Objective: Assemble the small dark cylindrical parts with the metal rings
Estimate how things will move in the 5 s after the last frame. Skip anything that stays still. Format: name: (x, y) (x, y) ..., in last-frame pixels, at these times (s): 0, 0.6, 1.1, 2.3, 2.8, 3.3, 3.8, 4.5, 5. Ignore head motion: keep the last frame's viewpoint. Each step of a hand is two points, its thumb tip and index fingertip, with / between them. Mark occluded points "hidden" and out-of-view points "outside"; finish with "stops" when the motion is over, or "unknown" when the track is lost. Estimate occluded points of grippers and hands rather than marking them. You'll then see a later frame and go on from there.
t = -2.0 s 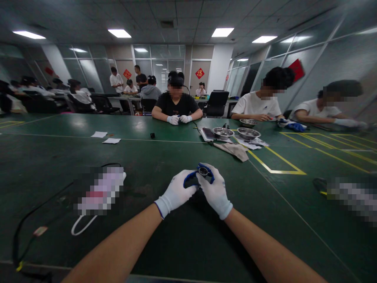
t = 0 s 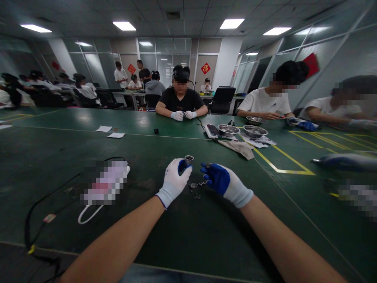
dark cylindrical part with metal ring: (188, 161) (191, 162) (191, 161) (193, 163) (193, 164) (193, 164) (194, 165) (187, 169) (188, 169)
dark cylindrical part with metal ring: hidden hidden (265, 177) (256, 173) (251, 162) (251, 162) (251, 164) (234, 165) (229, 166)
left hand: (190, 167)/(187, 164) (189, 167)/(188, 164) (188, 167)/(187, 163) (190, 168)/(188, 164) (191, 170)/(190, 166) (193, 171)/(192, 166) (192, 171)/(192, 167) (182, 172)/(183, 166) (184, 173)/(186, 162)
right hand: (210, 163)/(202, 168) (191, 190)/(191, 186) (192, 181)/(193, 179) (279, 150)/(272, 158) (311, 150)/(298, 150) (283, 156)/(299, 151) (244, 164)/(249, 162) (227, 167)/(233, 153) (223, 168)/(227, 155)

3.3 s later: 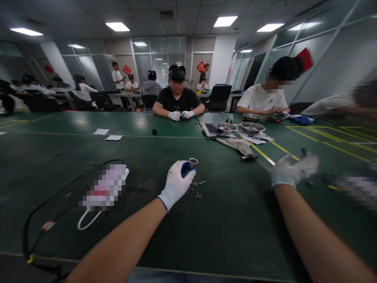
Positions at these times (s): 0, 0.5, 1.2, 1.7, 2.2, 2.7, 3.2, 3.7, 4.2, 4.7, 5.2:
dark cylindrical part with metal ring: (192, 164) (194, 165) (187, 169) (187, 169) (188, 164) (193, 148) (158, 132) stops
dark cylindrical part with metal ring: (249, 158) (251, 161) (233, 162) (228, 164) (228, 163) (228, 164) (221, 165) (205, 163) (193, 175) (200, 169) (207, 168)
left hand: (193, 170)/(192, 166) (192, 171)/(191, 166) (182, 172)/(183, 166) (184, 173)/(186, 162) (189, 174)/(186, 169) (193, 163)/(188, 154) (189, 159)/(188, 157) (189, 162)/(191, 159) (197, 172)/(197, 169) (200, 178)/(199, 166) (197, 178)/(199, 171)
right hand: (281, 152)/(297, 145) (243, 161)/(248, 159) (227, 164)/(232, 151) (223, 166)/(226, 152) (222, 166)/(226, 153) (221, 166)/(224, 154) (216, 168)/(217, 155) (203, 171)/(201, 153) (195, 180)/(186, 164) (198, 175)/(198, 163) (204, 165)/(201, 166)

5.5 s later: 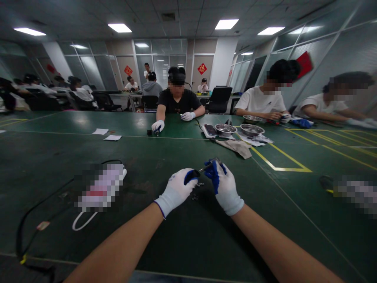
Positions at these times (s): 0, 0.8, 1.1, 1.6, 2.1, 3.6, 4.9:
dark cylindrical part with metal ring: (210, 167) (208, 173) stops
small black plastic cover: (195, 175) (195, 171) (194, 177) (196, 178) (194, 173) (190, 177) (182, 165)
left hand: (194, 179)/(195, 171) (192, 178)/(194, 167) (194, 180)/(197, 170) (196, 180)/(199, 169) (193, 179)/(195, 166) (185, 178)/(188, 172) (184, 173)/(181, 170)

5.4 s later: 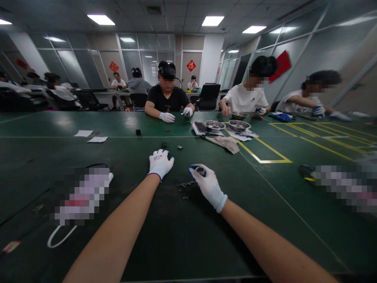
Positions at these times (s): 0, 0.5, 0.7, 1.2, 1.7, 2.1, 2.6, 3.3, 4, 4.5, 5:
dark cylindrical part with metal ring: (200, 171) (199, 171) (198, 173) (197, 174) (199, 172) (200, 170) (197, 173) (192, 179) (192, 186) stops
small black plastic cover: (164, 145) (169, 129) hidden hidden hidden hidden hidden hidden hidden hidden hidden
small grey metal insert: (180, 147) (180, 147) (180, 147) (181, 154) (182, 162) (182, 170) (182, 187) hidden hidden hidden hidden
left hand: (173, 157)/(168, 153) (172, 149)/(170, 144) (175, 149)/(174, 147) (190, 140)/(186, 135) (187, 148)/(186, 146) (181, 170)/(185, 168) (177, 188)/(179, 184) (177, 176)/(181, 172) (187, 187)/(188, 187) (187, 188)/(188, 194) (186, 187)/(187, 191)
right hand: (189, 168)/(189, 169) (188, 168)/(188, 170) (186, 169)/(187, 171) (185, 170)/(185, 172) (188, 168)/(187, 169) (190, 169)/(191, 170) (186, 174)/(189, 175) (188, 182)/(187, 180) (184, 189)/(188, 189) (182, 190)/(185, 192) (183, 189)/(185, 191)

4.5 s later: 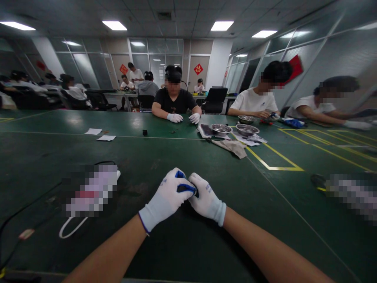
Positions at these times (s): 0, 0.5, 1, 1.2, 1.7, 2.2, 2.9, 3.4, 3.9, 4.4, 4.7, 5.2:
dark cylindrical part with metal ring: (195, 190) (196, 190) (196, 191) (196, 190) (194, 187) (194, 188) (197, 188) (200, 183) (202, 178) (201, 179) (201, 180) (197, 188)
left hand: (193, 190)/(193, 196) (192, 189)/(193, 193) (191, 190)/(193, 194) (192, 192)/(194, 191) (190, 189)/(191, 189) (191, 190)/(191, 190) (193, 191)/(195, 191) (183, 179)/(183, 177) (184, 182)/(187, 177) (185, 185)/(189, 179) (184, 183)/(188, 179) (189, 188)/(192, 187)
right hand: (187, 191)/(191, 194) (188, 191)/(190, 193) (188, 192)/(191, 193) (188, 191)/(190, 192) (188, 189)/(188, 189) (188, 190)/(188, 190) (189, 189)/(191, 191) (187, 182)/(186, 181) (188, 178)/(189, 182) (189, 182)/(190, 185) (188, 184)/(189, 186) (186, 191)/(188, 192)

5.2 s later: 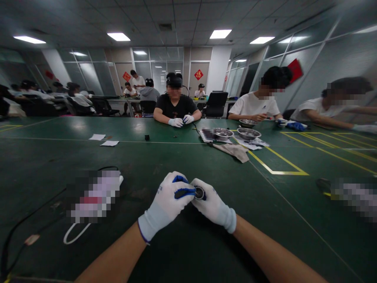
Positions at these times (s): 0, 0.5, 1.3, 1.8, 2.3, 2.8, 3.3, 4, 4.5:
dark cylindrical part with metal ring: (199, 193) (201, 198) (200, 201) (203, 190) (206, 184) (200, 189) (199, 191) (197, 194) (199, 186)
left hand: (192, 193)/(194, 192) (196, 199)/(199, 200) (196, 200)/(197, 202) (187, 186)/(172, 158) (187, 200)/(189, 197) (185, 185)/(188, 180) (192, 192)/(193, 188) (193, 192)/(192, 194) (184, 185)/(186, 178)
right hand: (188, 197)/(191, 198) (186, 202)/(187, 199) (188, 202)/(189, 203) (194, 193)/(194, 190) (196, 185)/(195, 184) (190, 190)/(191, 187) (189, 195)/(190, 191) (188, 196)/(187, 190) (190, 187)/(190, 186)

